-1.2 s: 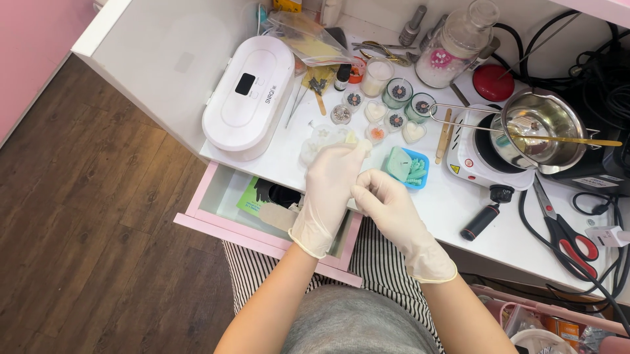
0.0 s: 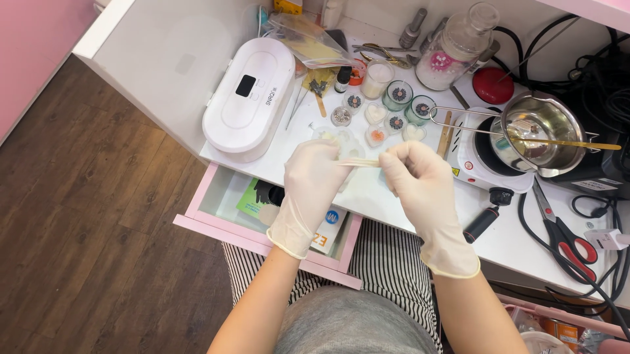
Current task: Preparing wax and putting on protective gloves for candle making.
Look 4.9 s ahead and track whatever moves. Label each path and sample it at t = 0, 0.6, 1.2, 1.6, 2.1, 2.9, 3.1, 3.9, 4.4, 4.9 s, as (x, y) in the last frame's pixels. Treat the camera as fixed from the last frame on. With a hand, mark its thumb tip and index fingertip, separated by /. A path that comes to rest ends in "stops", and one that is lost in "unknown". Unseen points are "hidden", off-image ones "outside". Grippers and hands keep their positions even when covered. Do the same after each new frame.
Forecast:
left hand: (355, 164)/(335, 162) (342, 157)/(345, 135) (393, 175)/(322, 117) (391, 184)/(324, 127) (372, 159)/(321, 128) (362, 161)/(341, 154) (358, 157)/(337, 147) (327, 145)/(377, 149) (358, 168)/(397, 169) (360, 178)/(393, 172)
right hand: (385, 155)/(386, 164) (341, 194)/(339, 188) (397, 184)/(396, 176) (393, 186)/(396, 180) (388, 188)/(393, 185) (339, 209)/(348, 194) (348, 205)/(355, 203) (358, 190)/(355, 179) (376, 163)/(373, 168) (366, 175)/(368, 180)

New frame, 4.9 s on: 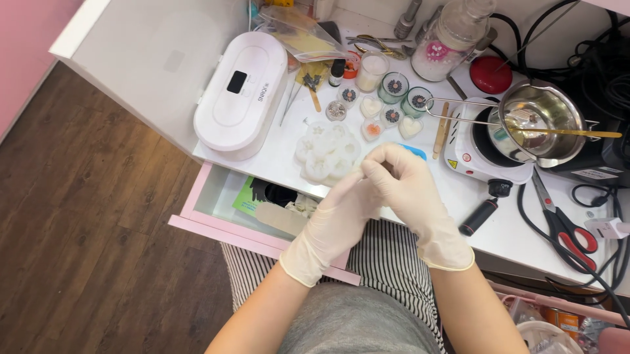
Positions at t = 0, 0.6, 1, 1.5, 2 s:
left hand: (356, 171)/(391, 164) (373, 153)/(376, 165) (336, 147)/(368, 139) (296, 140)/(380, 142) (310, 155)/(382, 165)
right hand: (363, 168)/(364, 173) (379, 146)/(380, 154) (333, 203)/(344, 187) (389, 149)/(392, 136) (408, 138)/(409, 136)

